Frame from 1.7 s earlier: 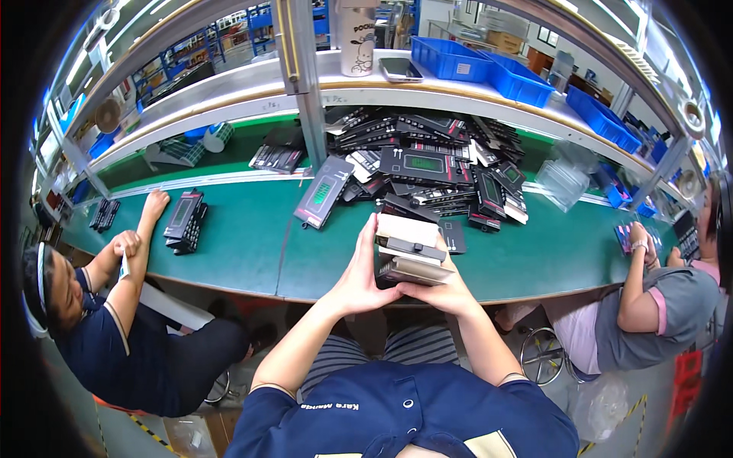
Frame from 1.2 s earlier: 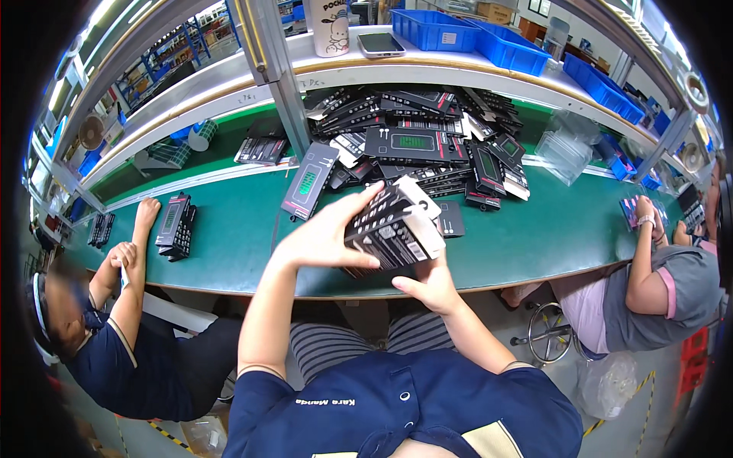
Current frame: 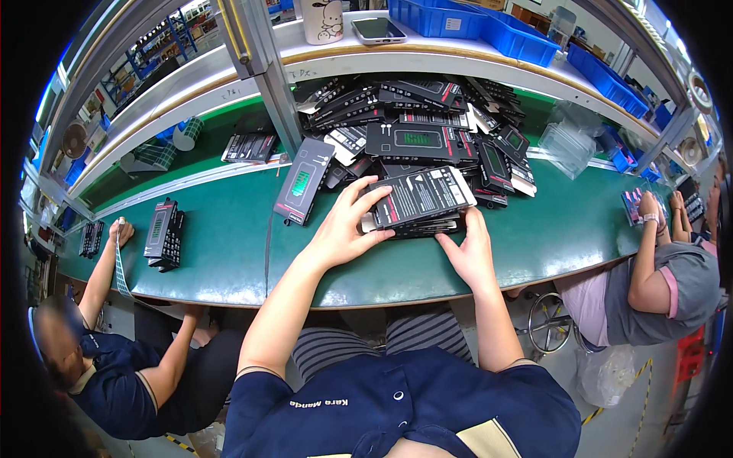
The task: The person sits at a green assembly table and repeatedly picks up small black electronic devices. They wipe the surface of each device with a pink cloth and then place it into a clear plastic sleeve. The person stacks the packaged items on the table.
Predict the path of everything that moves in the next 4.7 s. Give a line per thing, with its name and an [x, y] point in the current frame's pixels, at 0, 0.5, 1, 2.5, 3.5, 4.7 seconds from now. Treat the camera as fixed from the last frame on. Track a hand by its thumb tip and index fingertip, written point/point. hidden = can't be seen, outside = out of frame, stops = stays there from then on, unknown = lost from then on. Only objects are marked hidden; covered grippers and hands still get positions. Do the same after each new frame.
stack of black retail boxes: [419, 203] [409, 208] [409, 210] [404, 216] stops
left hand: [387, 238]/[386, 189] [391, 237]/[384, 182] [389, 233]/[381, 183] [373, 208]/[374, 184] [364, 203]/[357, 194] [363, 203]/[363, 191]
right hand: [440, 235]/[462, 203] [442, 233]/[459, 202] [450, 222]/[472, 190] [461, 230]/[468, 227] [457, 232]/[464, 230] [455, 235]/[463, 233]

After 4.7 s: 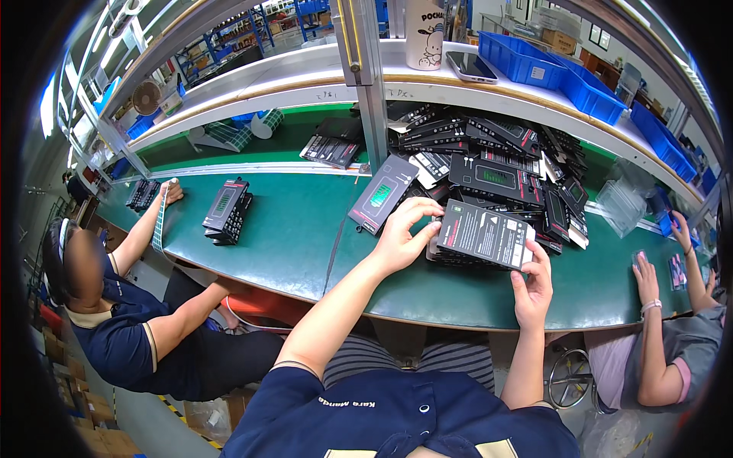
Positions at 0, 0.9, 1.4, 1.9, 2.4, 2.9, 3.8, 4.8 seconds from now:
black retail box: [483, 236] [462, 294] [460, 295] [460, 297] [468, 306] [462, 283] [438, 301] [334, 266]
black retail box: hidden [480, 230] [480, 230] [480, 230] [480, 230] [480, 230] [480, 230] [462, 302]
pink item in clear sleeve: hidden [636, 273] [632, 266] [574, 294] [509, 313] hidden hidden hidden
left hand: [437, 226]/[439, 215] [413, 297]/[410, 291] [445, 320]/[447, 298] [462, 323]/[460, 292] [463, 331]/[471, 282] [473, 286]/[447, 266] [395, 272]/[399, 253] [449, 334]/[460, 299]
right hand: [512, 273]/[519, 271] [559, 296]/[562, 288] [626, 269]/[641, 267] [567, 307]/[579, 301] [501, 331]/[491, 316] [486, 281]/[473, 262] [434, 330]/[449, 339] [492, 322]/[491, 310]

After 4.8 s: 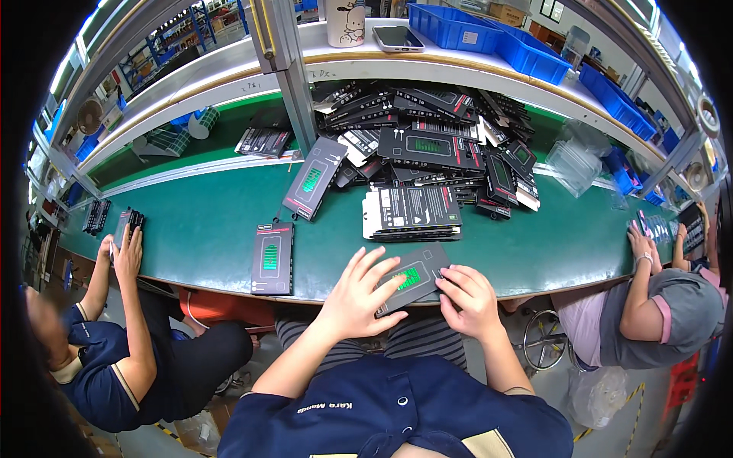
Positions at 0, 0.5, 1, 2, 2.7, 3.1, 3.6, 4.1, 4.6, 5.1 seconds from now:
black retail box: [409, 278] [386, 276] [387, 272] [401, 271] [410, 287] [407, 264] [404, 271] [329, 271] [261, 244] [255, 251]
black retail box: [413, 207] [413, 207] [413, 207] [413, 207] [413, 207] [413, 207] [413, 207] [413, 207] [400, 225] [406, 302]
pink item in clear sleeve: hidden hidden [605, 227] [580, 233] [449, 293] hidden hidden hidden hidden hidden
left hand: [401, 313]/[405, 275] [369, 277]/[360, 242] [362, 262]/[355, 254] [385, 287]/[374, 268] [414, 312]/[410, 263] [430, 284]/[385, 248] [388, 259]/[375, 255] [323, 272]/[291, 232] [279, 259]/[249, 229] [384, 330]/[405, 286]
right hand: [444, 295]/[441, 283] [478, 259]/[468, 261] [464, 260]/[462, 262] [570, 243]/[579, 242] [448, 302]/[424, 271] [425, 260]/[405, 242] [414, 269]/[417, 259] [357, 331]/[357, 320] [414, 237]/[399, 221] [478, 260]/[477, 246]

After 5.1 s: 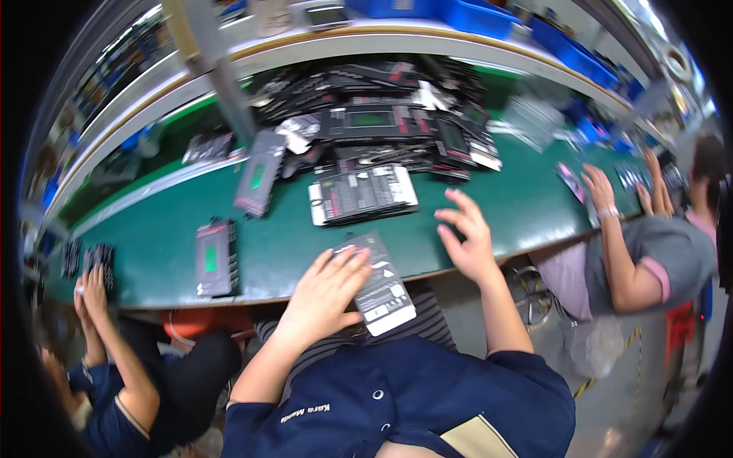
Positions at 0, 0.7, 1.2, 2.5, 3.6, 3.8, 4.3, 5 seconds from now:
black retail box: [373, 284] [380, 272] [384, 267] [352, 267] [179, 248] stops
black retail box: [364, 190] [364, 190] [364, 190] [364, 190] [361, 202] [351, 229] [344, 270] [339, 270]
pink item in clear sleeve: [572, 182] [505, 211] [425, 268] hidden hidden hidden hidden hidden
left hand: [358, 315]/[370, 267] [390, 305]/[379, 241] [392, 294]/[381, 240] [298, 254]/[288, 218] [201, 263]/[170, 252] [239, 262]/[204, 252] [337, 297]/[314, 249] [336, 299]/[311, 251]
right hand: [444, 229]/[440, 216] [494, 232]/[504, 220] [435, 281]/[419, 262] [357, 283]/[382, 296] [400, 227]/[409, 221] [392, 242]/[399, 238] [390, 278]/[393, 273] [392, 280]/[389, 274]

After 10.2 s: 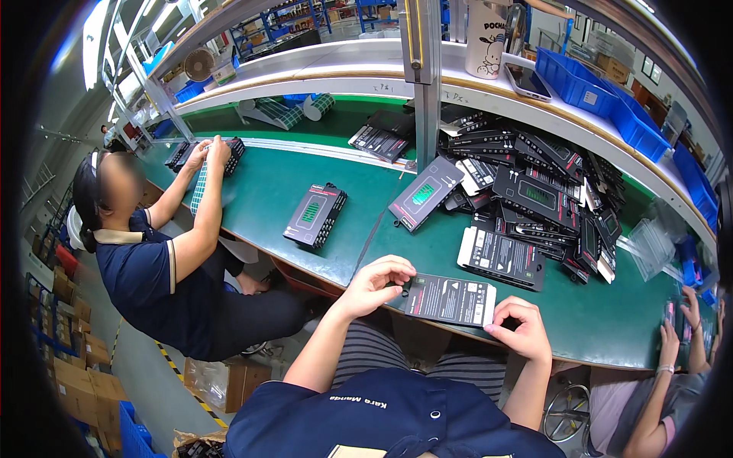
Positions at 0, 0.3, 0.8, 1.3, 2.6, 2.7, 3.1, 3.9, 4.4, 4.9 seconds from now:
black retail box: [449, 300] [449, 301] [451, 300] [452, 299] [493, 298] [490, 297] [487, 299] [301, 206] [311, 211] [311, 211]
black retail box: [502, 258] [502, 258] [502, 258] [502, 258] [502, 258] [502, 258] [502, 258] [499, 257] [457, 334] [478, 319]
left hand: [399, 292]/[414, 276] [403, 300]/[423, 286] [392, 295]/[413, 287] [398, 291]/[409, 283] [484, 297]/[468, 269] [473, 282]/[464, 269] [468, 288]/[460, 280] [288, 208]/[277, 196] [426, 345]/[465, 315] [473, 345]/[483, 295]
right hand: [487, 330]/[498, 326] [488, 329]/[498, 326] [595, 301]/[601, 303] [636, 316]/[647, 319] [502, 299]/[495, 282] [492, 302]/[496, 292] [478, 306]/[501, 300] [488, 276]/[492, 255] [534, 313]/[535, 293] [645, 310]/[655, 311]

